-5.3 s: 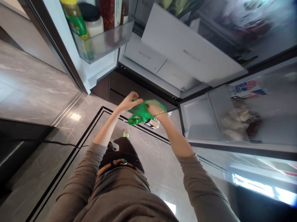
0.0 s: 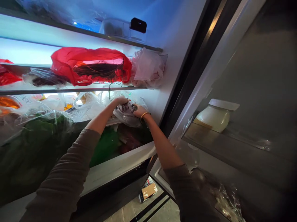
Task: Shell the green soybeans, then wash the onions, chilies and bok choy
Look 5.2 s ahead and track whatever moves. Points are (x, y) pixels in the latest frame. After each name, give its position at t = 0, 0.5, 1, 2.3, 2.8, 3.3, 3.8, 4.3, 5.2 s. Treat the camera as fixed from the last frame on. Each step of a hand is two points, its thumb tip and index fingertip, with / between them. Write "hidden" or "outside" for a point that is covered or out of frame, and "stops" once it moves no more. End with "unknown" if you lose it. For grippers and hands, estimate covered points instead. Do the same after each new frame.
long green pepper: hidden hidden hidden hidden (138, 123) (126, 119) hidden hidden outside
bunch of red chilies: hidden hidden (124, 99) (123, 100) (118, 99) (78, 135) hidden hidden outside
clear bag of bok choy: (35, 151) (35, 151) (35, 151) (35, 151) (35, 151) (35, 151) (35, 151) outside outside
left hand: (130, 103)/(128, 104) (135, 101)/(130, 103) (123, 96)/(126, 98) (122, 89)/(123, 90) (119, 94)/(120, 92) unknown

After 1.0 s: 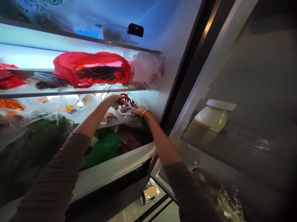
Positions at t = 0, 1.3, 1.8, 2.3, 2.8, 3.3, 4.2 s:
long green pepper: hidden hidden (138, 123) (126, 120) hidden hidden outside
bunch of red chilies: (124, 101) (123, 102) (118, 100) (78, 135) hidden hidden outside
clear bag of bok choy: (32, 151) (32, 151) (32, 151) (32, 151) (32, 151) outside outside
left hand: (123, 98)/(126, 99) (122, 91)/(123, 91) (119, 96)/(120, 94) unknown
right hand: (132, 114)/(131, 109) (127, 115)/(127, 114) (131, 107)/(132, 108) (126, 99)/(121, 105) (49, 150)/(38, 118) outside outside

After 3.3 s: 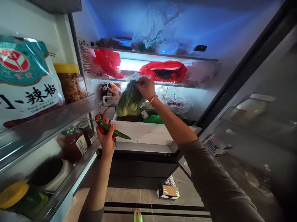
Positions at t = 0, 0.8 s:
long green pepper: (114, 131) (124, 158)
bunch of red chilies: (103, 120) (123, 137)
clear bag of bok choy: (131, 99) (146, 153)
left hand: (114, 124)/(102, 118) (127, 149)/(122, 143)
right hand: (135, 84)/(138, 85) (164, 145)/(167, 149)

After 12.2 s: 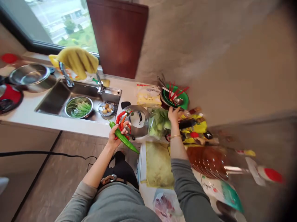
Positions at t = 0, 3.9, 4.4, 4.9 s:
long green pepper: (124, 139) (98, 113) stops
bunch of red chilies: (122, 120) (96, 112) stops

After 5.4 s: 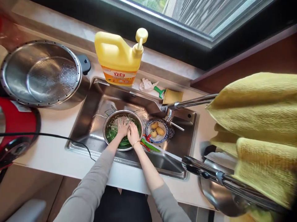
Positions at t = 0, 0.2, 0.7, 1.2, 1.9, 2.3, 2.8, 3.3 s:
chrome faucet spout: (218, 177) (218, 177) (218, 177) (206, 171) (170, 120) stops
left hand: (128, 127)/(130, 121) (120, 125)/(118, 120) (117, 130)/(116, 120) (120, 131)/(118, 122) (117, 127)/(118, 125) (113, 127)/(113, 121) (113, 125)/(113, 120) unknown
right hand: (131, 130)/(131, 122) (122, 122)/(123, 118) (123, 128)/(123, 121) (171, 161)/(187, 154) (125, 121)/(126, 115) (120, 127)/(120, 123) (120, 128)/(121, 120) (120, 122)/(126, 117)

